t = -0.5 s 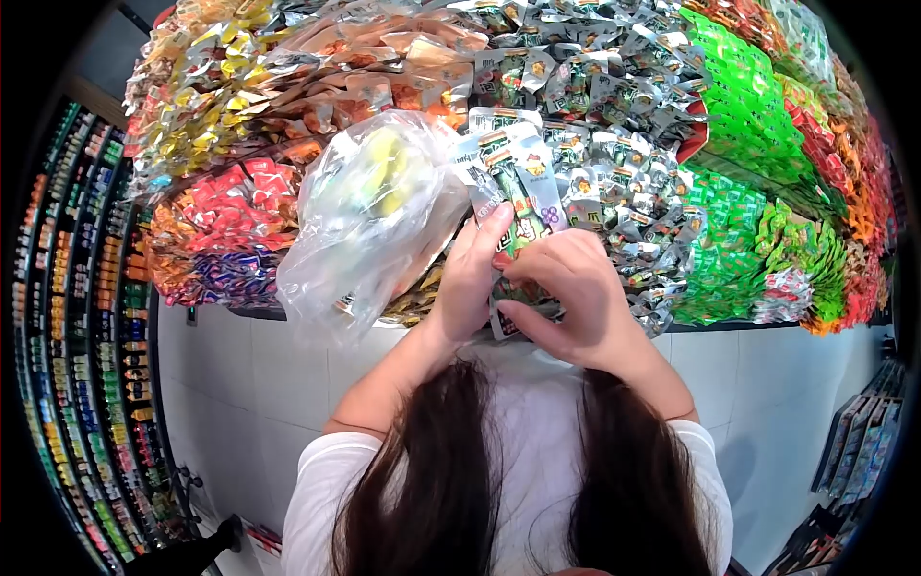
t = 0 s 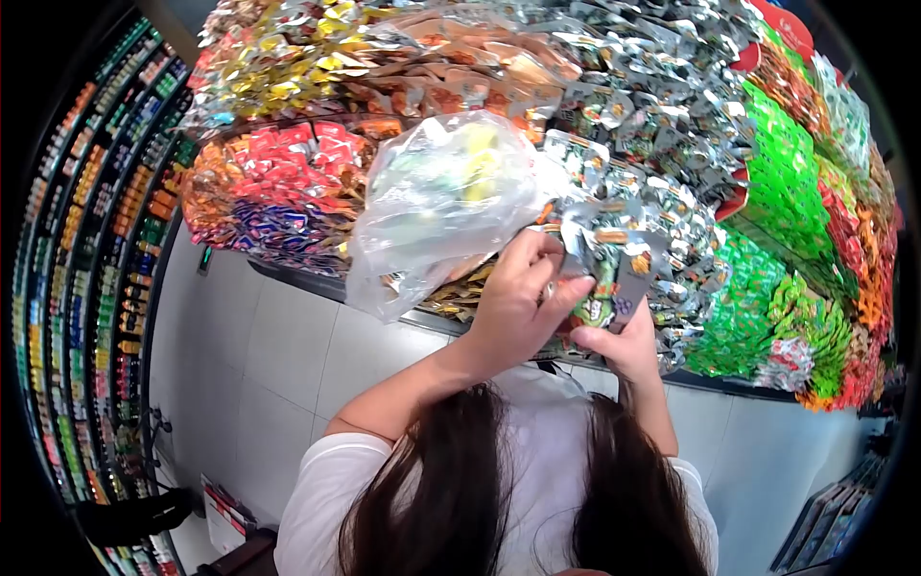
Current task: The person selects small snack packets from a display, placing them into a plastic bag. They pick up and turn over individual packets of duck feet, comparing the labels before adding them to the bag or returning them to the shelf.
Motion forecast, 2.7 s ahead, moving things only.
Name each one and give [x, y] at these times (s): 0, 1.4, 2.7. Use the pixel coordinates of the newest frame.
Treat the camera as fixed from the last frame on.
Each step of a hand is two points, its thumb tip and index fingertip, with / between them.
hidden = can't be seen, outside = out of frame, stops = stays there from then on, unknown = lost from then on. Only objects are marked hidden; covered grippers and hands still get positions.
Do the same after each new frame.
translucent plastic bag: [443, 202] [396, 178] [402, 149]
bunch of silver-green snack packets: [607, 271] [350, 191] [369, 180]
left hand: [580, 288]/[570, 268] [269, 233]/[273, 155] [275, 199]/[274, 115]
right hand: [573, 333]/[590, 263] [424, 179]/[380, 152] [410, 151]/[378, 143]

